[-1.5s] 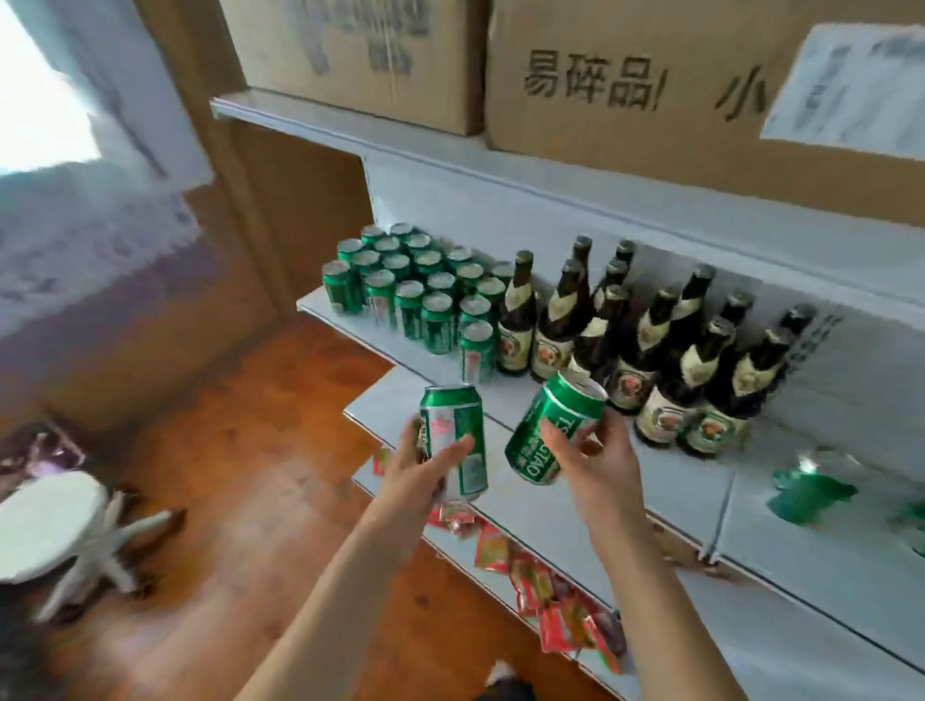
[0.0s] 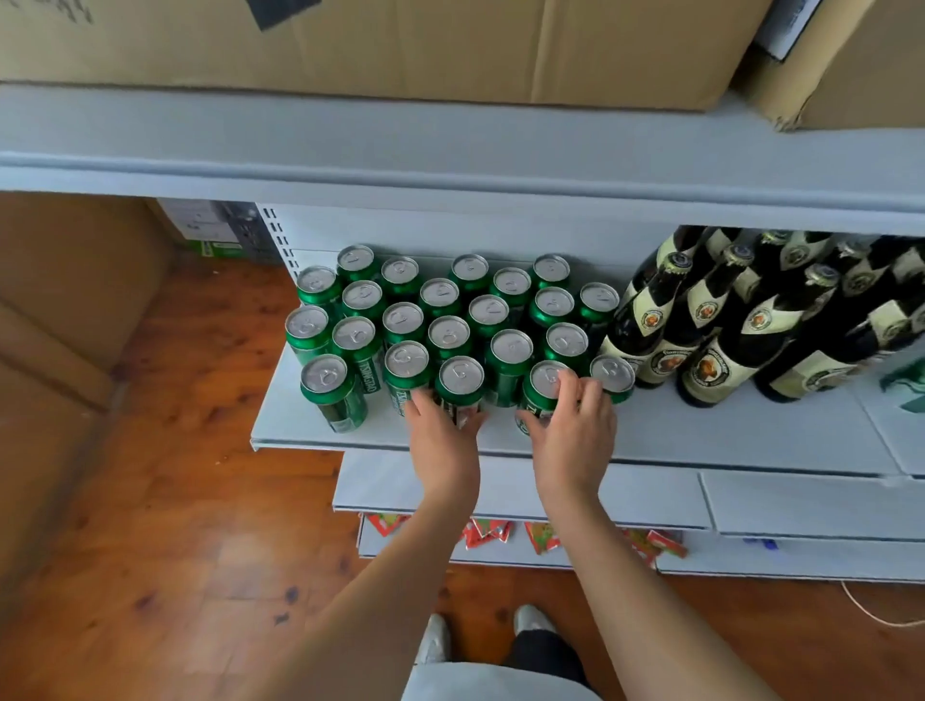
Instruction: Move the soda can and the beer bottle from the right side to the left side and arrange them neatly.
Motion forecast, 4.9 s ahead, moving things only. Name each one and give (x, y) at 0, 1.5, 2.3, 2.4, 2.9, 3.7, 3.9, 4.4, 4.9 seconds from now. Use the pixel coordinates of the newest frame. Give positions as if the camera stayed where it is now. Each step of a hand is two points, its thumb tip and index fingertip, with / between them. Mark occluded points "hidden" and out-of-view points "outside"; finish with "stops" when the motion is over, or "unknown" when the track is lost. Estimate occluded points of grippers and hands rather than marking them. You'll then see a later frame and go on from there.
green Tsingtao can: hidden outside outside outside outside outside outside outside (727, 497)
green Tsingtao can: hidden outside outside outside outside outside outside outside (722, 420)
left hand: (483, 411)/(438, 389) outside outside outside outside outside outside outside (773, 468)/(694, 468)
right hand: (521, 415)/(562, 381) outside outside outside outside outside outside outside (741, 445)/(723, 387)

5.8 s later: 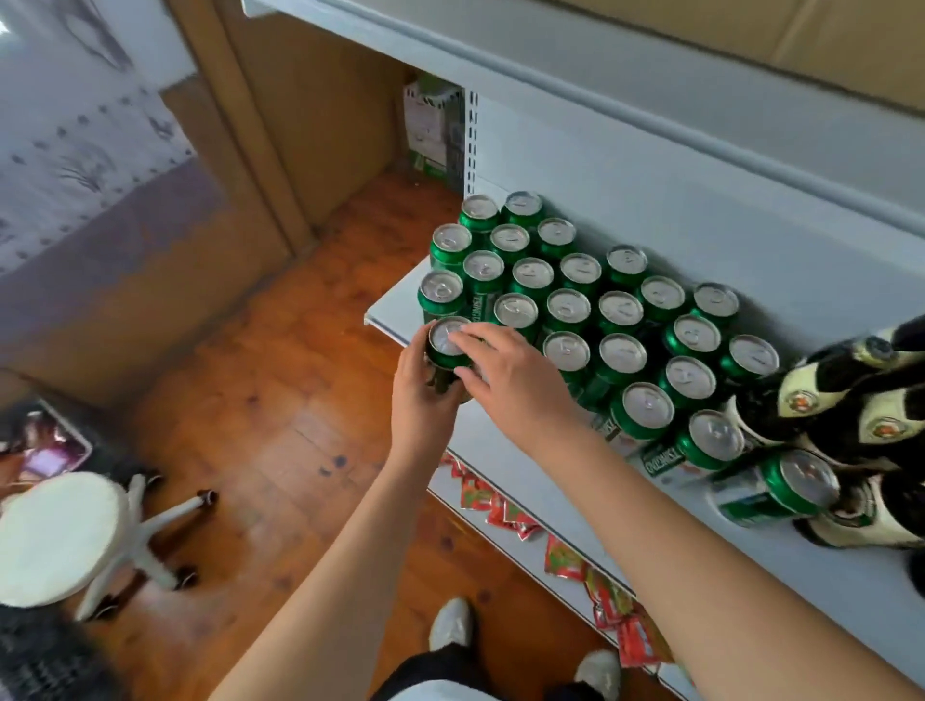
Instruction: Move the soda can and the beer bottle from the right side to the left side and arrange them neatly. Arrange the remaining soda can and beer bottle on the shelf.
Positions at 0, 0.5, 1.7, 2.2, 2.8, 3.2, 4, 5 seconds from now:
green Tsingtao can: (447, 353) (392, 279) (419, 278) stops
green Tsingtao can: (773, 489) (773, 489) (773, 489) (773, 489) (773, 489) (773, 489) (773, 489) (750, 438)
brown beer bottle: (802, 397) (802, 397) (802, 397) (802, 397) (829, 399) (891, 418) outside outside
green Tsingtao can: (441, 296) (433, 305) (443, 315) stops
left hand: (466, 379)/(443, 328) (411, 298)/(379, 261) (707, 432)/(723, 391) (856, 428)/(780, 350) outside/(884, 352) outside outside (790, 454)/(757, 406)
right hand: (463, 369)/(459, 335) (457, 323)/(433, 280) (838, 369)/(899, 330) outside outside (899, 532)/outside outside outside

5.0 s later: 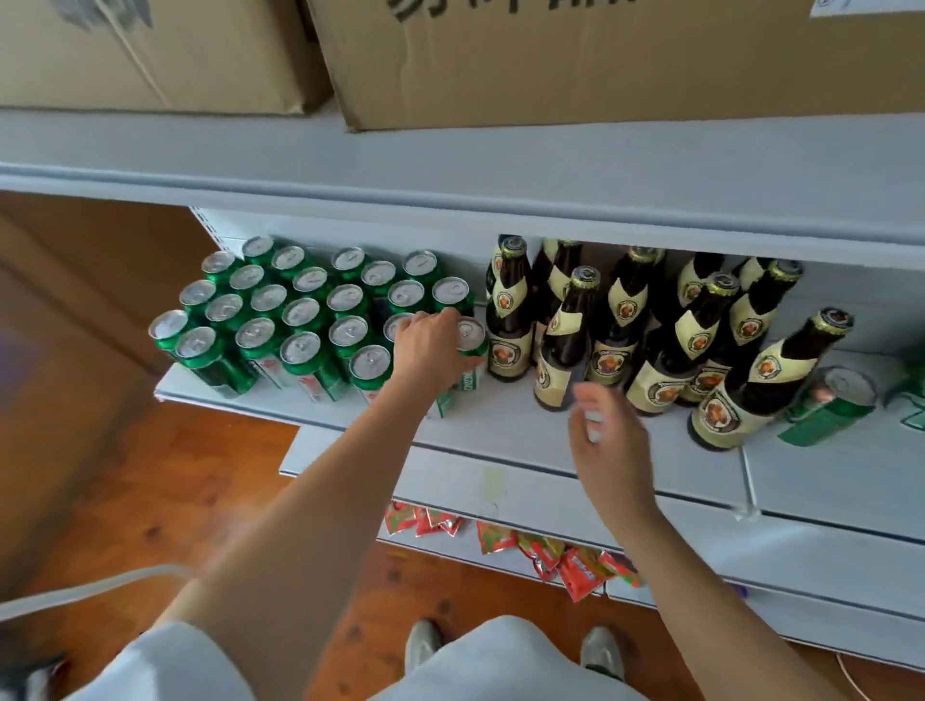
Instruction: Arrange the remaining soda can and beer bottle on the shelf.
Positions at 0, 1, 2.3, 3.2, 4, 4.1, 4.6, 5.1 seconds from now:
green Sprite can: (827, 406) (815, 393) (870, 330) stops
left hand: (484, 353)/(454, 328) (850, 492)/(857, 454) outside outside outside outside outside outside
right hand: (576, 409)/(575, 387) (801, 405)/(828, 361) outside outside outside outside outside outside

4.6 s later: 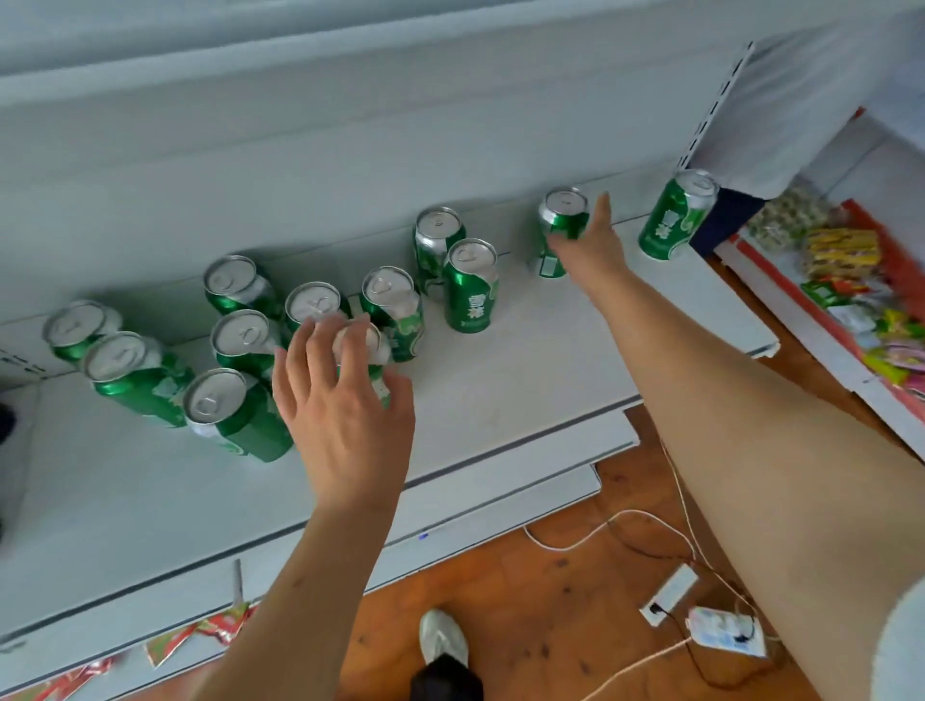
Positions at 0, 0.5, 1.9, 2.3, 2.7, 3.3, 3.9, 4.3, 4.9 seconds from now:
green Sprite can: (559, 231) (498, 234) hidden hidden hidden hidden hidden hidden hidden
left hand: (379, 370)/(361, 326) (319, 409)/(279, 344) unknown
right hand: (550, 236)/(604, 194) (509, 205)/(550, 195) unknown

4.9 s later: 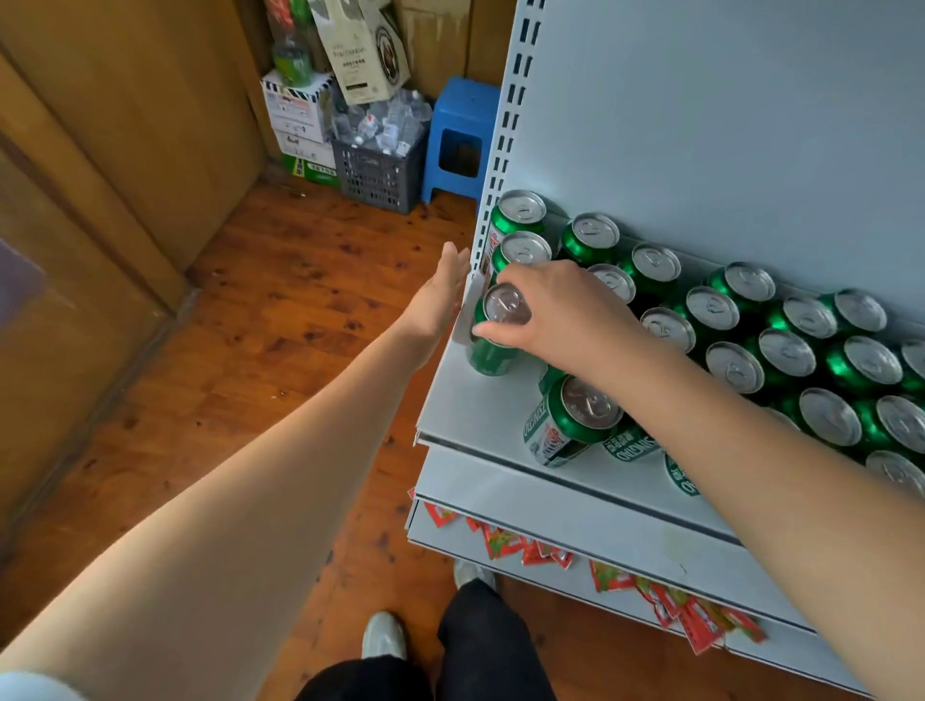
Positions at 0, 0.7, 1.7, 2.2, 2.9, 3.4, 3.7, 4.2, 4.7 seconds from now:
green Tsingtao can: (572, 419) (538, 404) (546, 405) (546, 405) (546, 405) (546, 405) (542, 409) (564, 403) (574, 413)
green Tsingtao can: (607, 288) (607, 288) (587, 294) (562, 294) (567, 278) stops
green Tsingtao can: (597, 347) (597, 347) (597, 347) (597, 347) (591, 348) (562, 328) stops
green Tsingtao can: (650, 270) (650, 270) (650, 270) (650, 270) (650, 270) (650, 270) (650, 270) (640, 279) (637, 253)
green Tsingtao can: (657, 417) (657, 417) (657, 417) (657, 417) (657, 417) (657, 417) (663, 423) (777, 423) (777, 423)
left hand: (456, 243)/(468, 253) (522, 362)/(489, 290) (505, 373)/(494, 298) (508, 366)/(494, 293) (507, 373)/(493, 293) (482, 383)/(444, 308) (547, 448)/(515, 377) (582, 434)/(533, 381) (576, 441)/(520, 388)
right hand: (470, 329)/(502, 293) (510, 410)/(546, 357) (573, 294)/(616, 272) (553, 266)/(591, 254) (588, 369)/(606, 342) (589, 334)/(613, 294) (646, 455)/(649, 367) (623, 287)/(669, 266) (629, 330)/(676, 309)

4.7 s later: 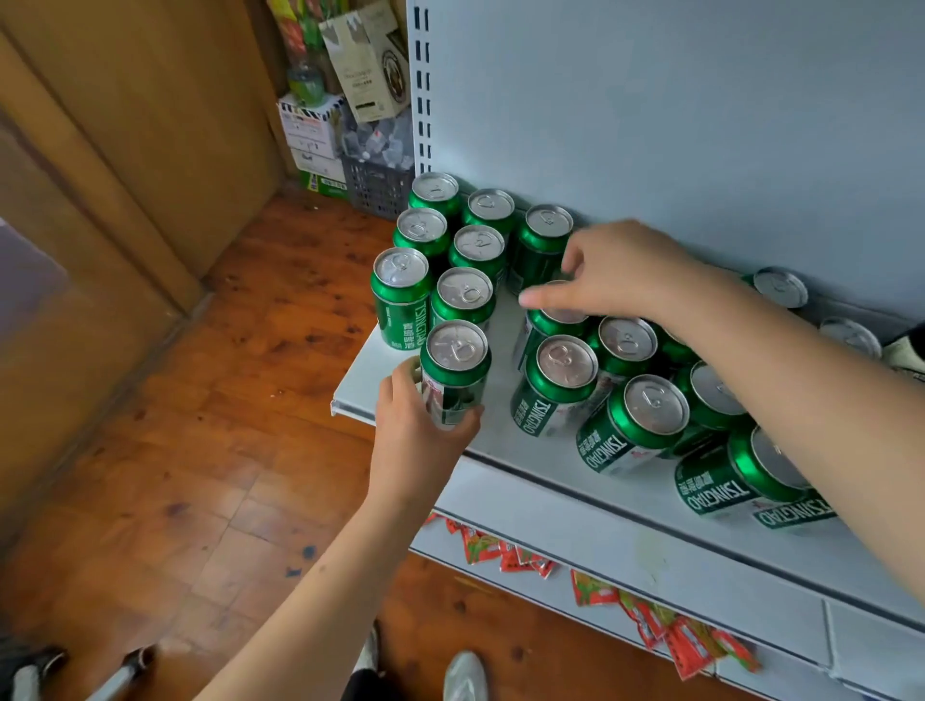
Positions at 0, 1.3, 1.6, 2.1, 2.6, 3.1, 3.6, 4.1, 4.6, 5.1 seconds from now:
green Tsingtao can: (633, 423) (633, 423) (633, 423) (633, 423) (633, 423) (612, 387) (610, 358) (635, 370) stops
green Tsingtao can: (454, 371) (514, 377) stops
green Tsingtao can: (549, 325) (541, 267) (541, 267) (541, 267) (541, 267) (541, 267) (541, 267) (541, 267) (541, 267) hidden
green Tsingtao can: (610, 288) (610, 288) (615, 290) (601, 248) (612, 245) (612, 245) (612, 245) (612, 245) hidden hidden
green Tsingtao can: (622, 350) (622, 350) (629, 349) (626, 346) (602, 312) (670, 304) (670, 304) hidden hidden hidden
green Tsingtao can: (654, 268) (654, 268) (654, 268) (654, 268) (654, 268) (654, 268) (660, 268) (668, 264) (683, 262) (683, 262)
left hand: (477, 409)/(424, 356) (454, 407)/(425, 360) (631, 366)/(645, 326) (625, 367)/(618, 291) (599, 311)/(591, 267) (541, 327)/(534, 296) (648, 351)/(647, 307) (677, 336)/(669, 288) (676, 332)/(651, 294) (637, 305)/(651, 248)
right hand: (521, 297)/(581, 281) (619, 274)/(623, 240) (642, 306)/(582, 266) (593, 268)/(608, 221) (677, 341)/(678, 307) (606, 407)/(624, 342) (654, 270)/(705, 250) (681, 246)/(730, 245) (689, 405)/(729, 371) (678, 387)/(720, 357)

